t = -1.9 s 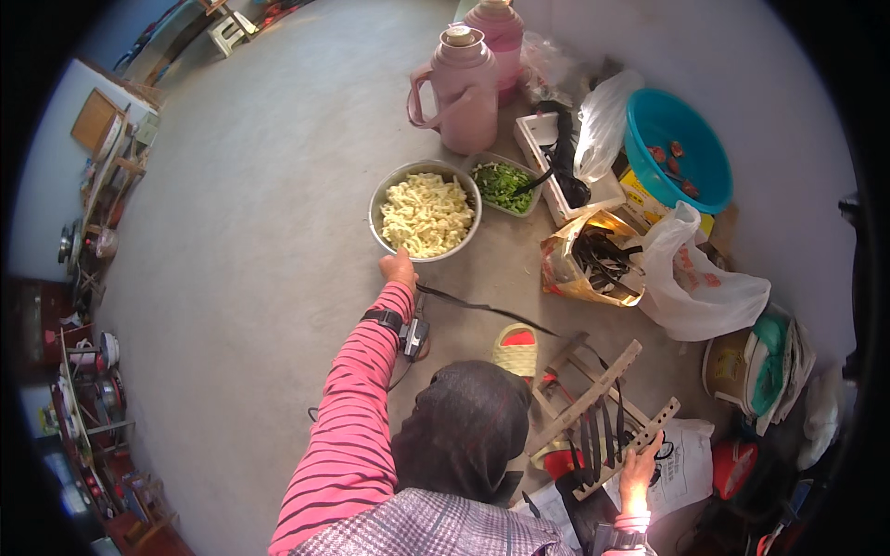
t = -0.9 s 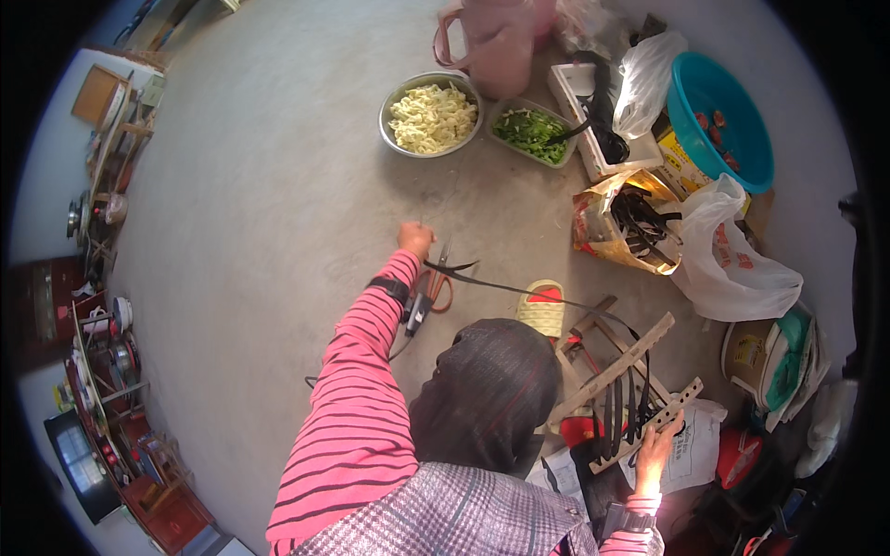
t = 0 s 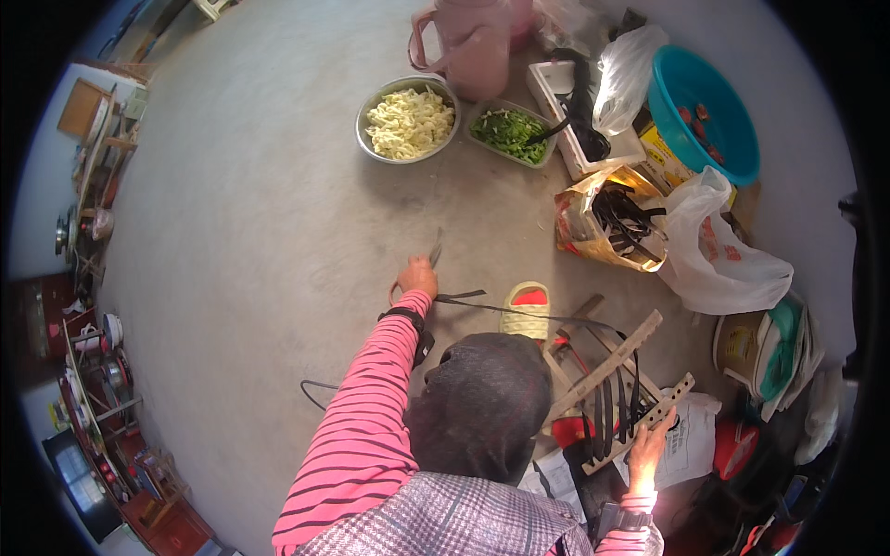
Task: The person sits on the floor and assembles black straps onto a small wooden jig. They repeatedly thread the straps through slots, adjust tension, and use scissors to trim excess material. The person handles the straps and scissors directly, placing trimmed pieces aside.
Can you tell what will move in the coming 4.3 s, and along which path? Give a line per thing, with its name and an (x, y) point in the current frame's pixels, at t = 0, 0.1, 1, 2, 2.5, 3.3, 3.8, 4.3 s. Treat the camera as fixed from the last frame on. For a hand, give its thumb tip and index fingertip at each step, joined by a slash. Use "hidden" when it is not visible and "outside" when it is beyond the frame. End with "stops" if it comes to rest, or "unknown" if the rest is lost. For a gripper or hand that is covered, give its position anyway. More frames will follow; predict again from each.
red-handled scissors: (423, 271) (422, 266) (489, 198) stops
long black strap: (494, 309) (498, 304) (528, 289) (457, 217) (581, 306) (565, 325) (541, 237) (556, 313)
left hand: (431, 272)/(424, 264) (433, 266)/(428, 257) (489, 204)/(486, 200) (294, 120)/(297, 127) (597, 262)/(599, 267) (594, 292)/(585, 287) (449, 163)/(440, 158) (550, 235)/(546, 232)
right hand: (644, 428)/(674, 407) (643, 429)/(673, 408) (641, 433)/(672, 409) (635, 411)/(665, 398) (631, 411)/(663, 398) (629, 411)/(661, 397) (631, 421)/(642, 404) (629, 424)/(632, 417)

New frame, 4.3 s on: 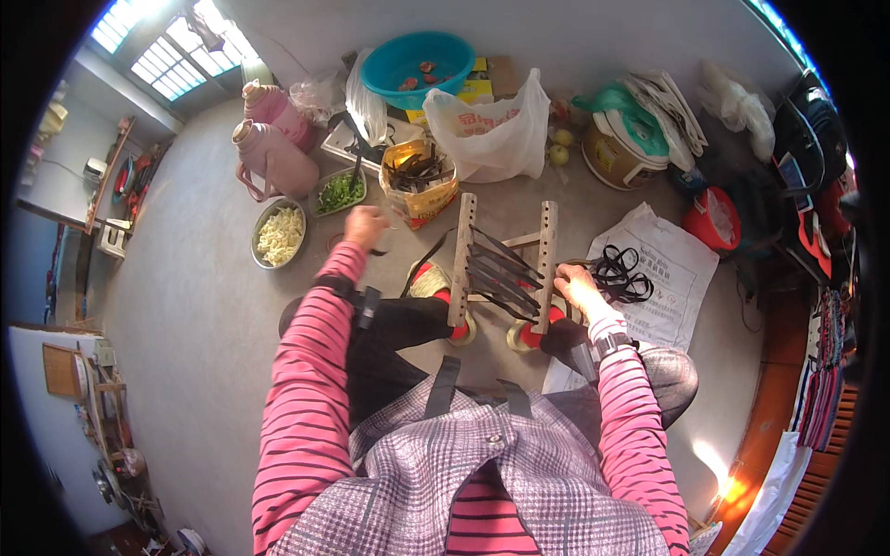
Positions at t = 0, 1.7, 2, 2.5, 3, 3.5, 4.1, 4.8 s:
long black strap: (421, 260) (447, 252) (444, 253) (424, 252) (397, 261) (444, 236) (414, 250) (444, 243)
left hand: (383, 224)/(381, 225) (434, 223)/(434, 223) (428, 220)/(427, 221) (395, 221)/(396, 220) (334, 242)/(330, 244) (438, 222)/(442, 215) (383, 234)/(379, 234) (432, 226)/(437, 217)
right hand: (558, 281)/(558, 276) (564, 280)/(568, 276) (570, 282)/(573, 282) (575, 287)/(576, 278) (621, 274)/(625, 278) (622, 280)/(624, 281) (661, 289)/(665, 279) (660, 281)/(665, 281)

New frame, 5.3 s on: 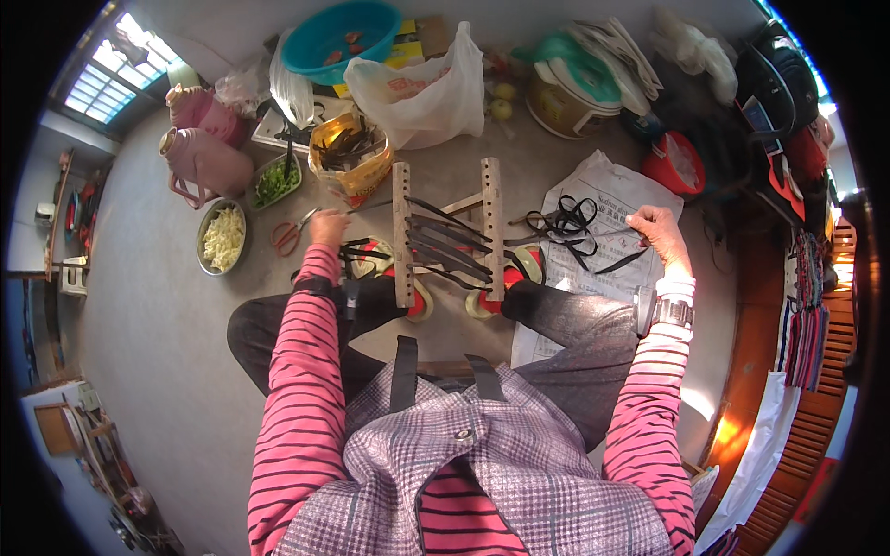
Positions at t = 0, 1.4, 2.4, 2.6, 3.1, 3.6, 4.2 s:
long black strap: (364, 247) (314, 255) (294, 254) (315, 255) (296, 260) (289, 259) (341, 232)
left hand: (343, 219)/(340, 221) (261, 229)/(259, 233) (340, 209)/(340, 208) (267, 228)/(265, 231) (365, 195)/(368, 190) (341, 208)/(340, 207) (326, 203)/(328, 200)
right hand: (628, 218)/(633, 228) (628, 210)/(634, 229) (628, 204)/(633, 224) (628, 207)/(632, 227) (623, 199)/(628, 218) stops

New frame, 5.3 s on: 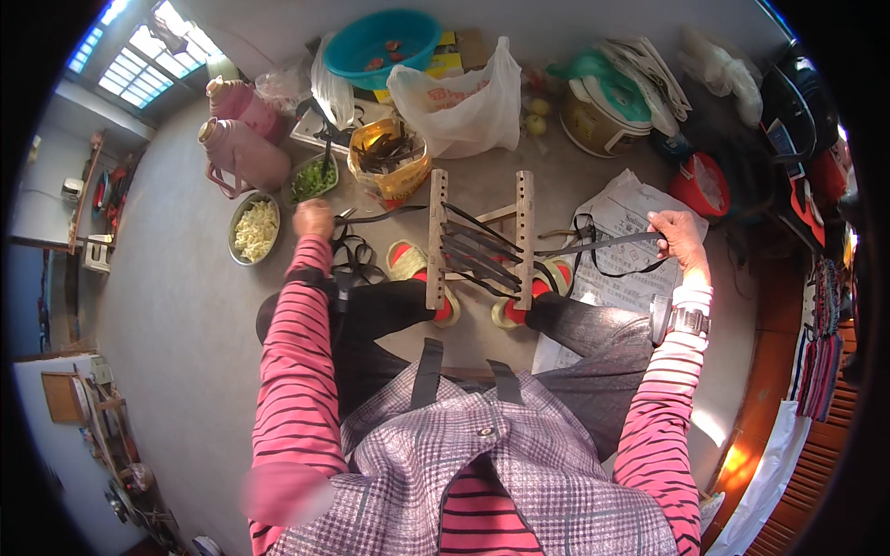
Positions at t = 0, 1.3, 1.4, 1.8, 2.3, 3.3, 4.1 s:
long black strap: (353, 256) (364, 254) (328, 250) (337, 251) (343, 254) (354, 250) (336, 248)
left hand: (324, 211)/(321, 210) (361, 205)/(364, 201) (391, 205)/(396, 199) (420, 212)/(422, 215) (291, 225)/(288, 225) (325, 213)/(321, 213) (421, 209)/(424, 210)

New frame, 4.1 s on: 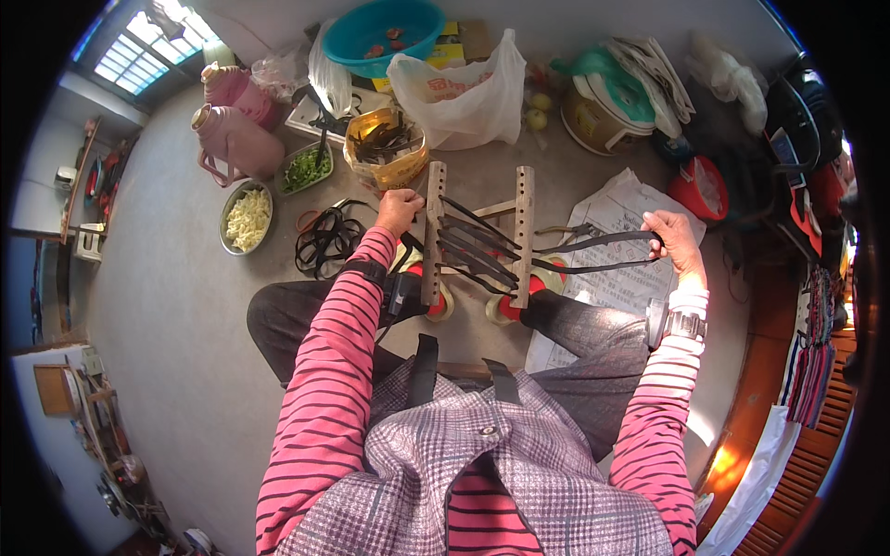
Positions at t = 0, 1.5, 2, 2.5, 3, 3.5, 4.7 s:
long black strap: (330, 240) (336, 241) (343, 240) (335, 238) (359, 233) (348, 237) (371, 242)
left hand: (418, 201)/(420, 203) (273, 205)/(271, 205) (304, 196)/(301, 197) (418, 200)/(422, 203) (351, 189)/(347, 191) (314, 188)/(312, 192) (377, 182)/(378, 181)
right hand: (647, 214)/(647, 233) (608, 242)/(609, 238) (602, 247)/(605, 245) (600, 246)/(595, 248) (576, 254)/(573, 251) (555, 259)/(552, 255) (544, 251)/(539, 250)

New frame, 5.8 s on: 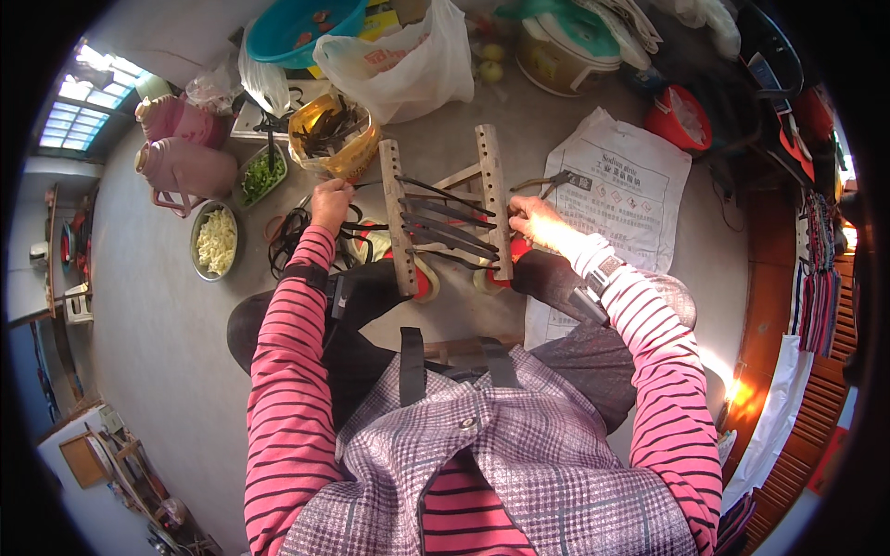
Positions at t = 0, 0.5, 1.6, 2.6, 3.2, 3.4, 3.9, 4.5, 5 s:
left hand: (353, 187)/(355, 193) (340, 187)/(342, 191) (338, 186)/(339, 188) (345, 178)/(347, 175) (387, 179)/(387, 184) (380, 174)/(376, 179) (406, 203)/(398, 215) stops
right hand: (510, 222)/(510, 219) (513, 214)/(509, 217) (513, 219)/(512, 224) (503, 229)/(515, 229) (498, 213)/(513, 222) (498, 210)/(512, 220) (497, 219)/(506, 226) (496, 233)/(511, 232) (497, 232)/(513, 231)

